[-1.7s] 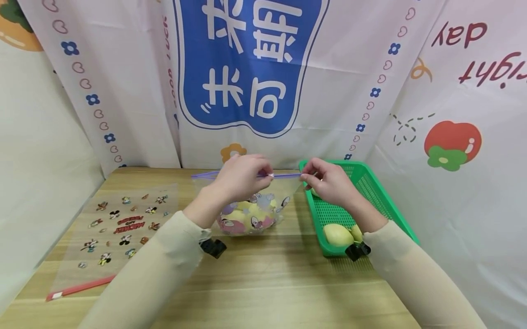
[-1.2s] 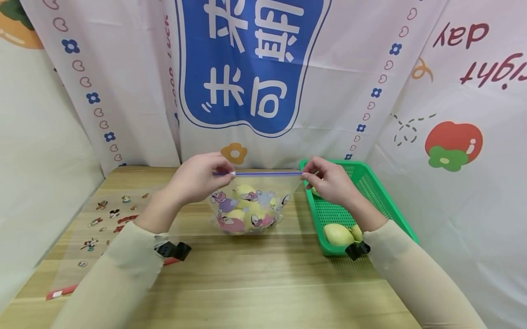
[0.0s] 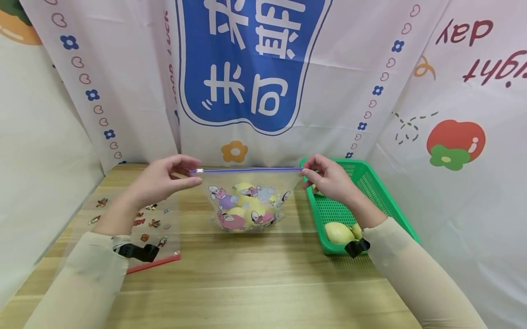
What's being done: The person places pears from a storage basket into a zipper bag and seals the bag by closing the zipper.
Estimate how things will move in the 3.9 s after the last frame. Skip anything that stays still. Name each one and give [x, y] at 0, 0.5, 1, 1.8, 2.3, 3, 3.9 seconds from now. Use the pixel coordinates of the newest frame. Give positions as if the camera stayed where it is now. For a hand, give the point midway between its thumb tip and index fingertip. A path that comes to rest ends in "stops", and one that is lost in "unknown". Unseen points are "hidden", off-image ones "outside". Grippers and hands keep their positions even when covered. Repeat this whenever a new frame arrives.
purple-zipper bag of pears: [249, 200] [250, 199] [246, 195] [251, 167] [251, 168] [252, 163] [259, 159]
left hand: [195, 175] [200, 184] [197, 179] [206, 150] [207, 147] [216, 147] [198, 171]
right hand: [296, 171] [291, 176] [284, 179] [286, 155] [279, 152] [278, 154] [288, 156]

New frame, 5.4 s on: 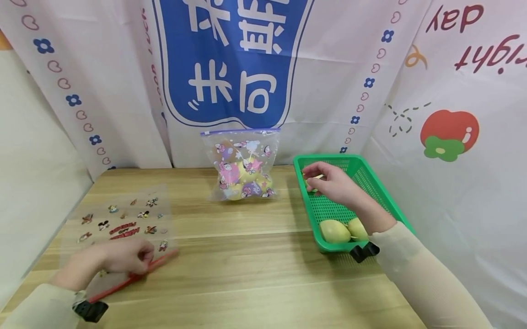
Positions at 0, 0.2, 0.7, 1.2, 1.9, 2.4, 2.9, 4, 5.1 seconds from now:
red-zipper Mickey bag: hidden [132, 250] [218, 229] [217, 215] [226, 210] [215, 196] [224, 209] [223, 213] [217, 216]
right hand: [297, 177] [286, 177] [241, 197] [255, 198] [243, 196] unknown

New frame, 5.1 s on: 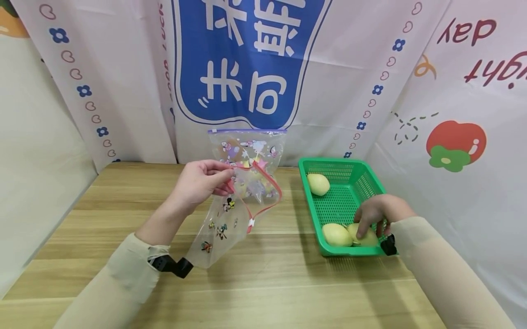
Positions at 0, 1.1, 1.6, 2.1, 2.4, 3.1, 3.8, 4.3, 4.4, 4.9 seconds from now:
yellow pear: [362, 234] [308, 168] [268, 174] [261, 201] [258, 201] [240, 214] [228, 219] stops
left hand: [226, 173] [229, 174] [230, 172] [236, 167] [237, 169] [231, 169] [230, 171] stops
right hand: [349, 229] [301, 165] [261, 172] [249, 202] [246, 204] [248, 197] [302, 167] [307, 173] [306, 175] [309, 178]

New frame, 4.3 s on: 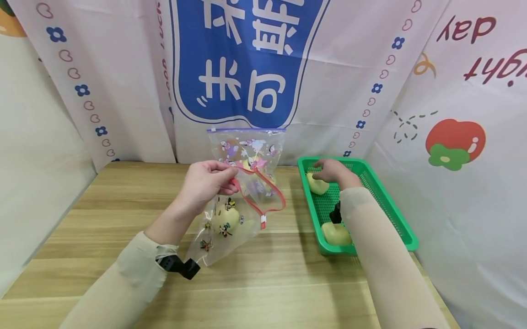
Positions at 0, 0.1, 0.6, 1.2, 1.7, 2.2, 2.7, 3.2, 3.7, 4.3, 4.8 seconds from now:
yellow pear: [318, 183] [318, 183] [318, 182] [318, 183] [318, 184] [320, 171] [308, 165] [276, 178] [259, 201] [237, 219] [238, 224]
right hand: [306, 172] [305, 174] [308, 177] [306, 180] [307, 180] [311, 169] [300, 163] [268, 179] [248, 201] [233, 208] [257, 194]

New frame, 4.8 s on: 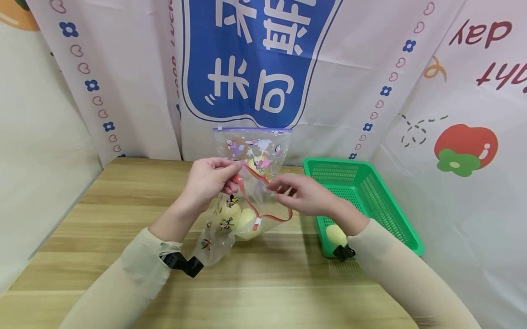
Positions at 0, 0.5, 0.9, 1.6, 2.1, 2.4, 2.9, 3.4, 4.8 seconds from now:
yellow pear: [228, 215] [226, 215] [226, 215] [227, 215] [228, 215] [228, 215] [229, 216] [225, 216] [215, 216]
yellow pear: [248, 224] [246, 225] [246, 225] [247, 226] [247, 226] [247, 226] [248, 227] [246, 229] [232, 230]
yellow pear: [336, 236] [336, 236] [339, 236] [339, 234] [337, 215] [331, 202] [295, 198] [266, 198] [242, 204]
right hand: [264, 194] [312, 204] [322, 227] [327, 236] [325, 215] [318, 202] [283, 198] [256, 198] [240, 201]

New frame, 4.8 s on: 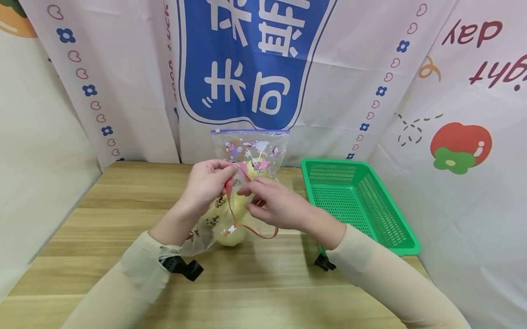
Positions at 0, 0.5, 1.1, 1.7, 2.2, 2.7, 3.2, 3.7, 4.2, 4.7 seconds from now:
red-zipper Mickey bag: [224, 215] [227, 214] [230, 211] [228, 213] [243, 216] [262, 215] [271, 221] [273, 222] [271, 218] [258, 215]
yellow pear: [213, 218] [213, 217] [216, 216] [210, 215] [224, 222] [251, 237] [270, 249] [271, 250] [273, 248] [254, 244]
yellow pear: [230, 231] [231, 230] [233, 226] [233, 226] [249, 223] [272, 218] [280, 220] [280, 220] [280, 222] [272, 225]
yellow pear: [239, 205] [236, 201] [237, 199] [231, 198] [237, 198] [242, 210] [253, 217] [254, 218] [249, 226] [231, 228]
left hand: [231, 169] [229, 166] [232, 166] [225, 165] [227, 171] [223, 177] [203, 174] [220, 188] [209, 186] [199, 178]
right hand: [238, 202] [258, 217] [217, 245] [252, 221] [281, 203] [286, 180] [288, 178] [290, 179] [303, 181] [310, 186]

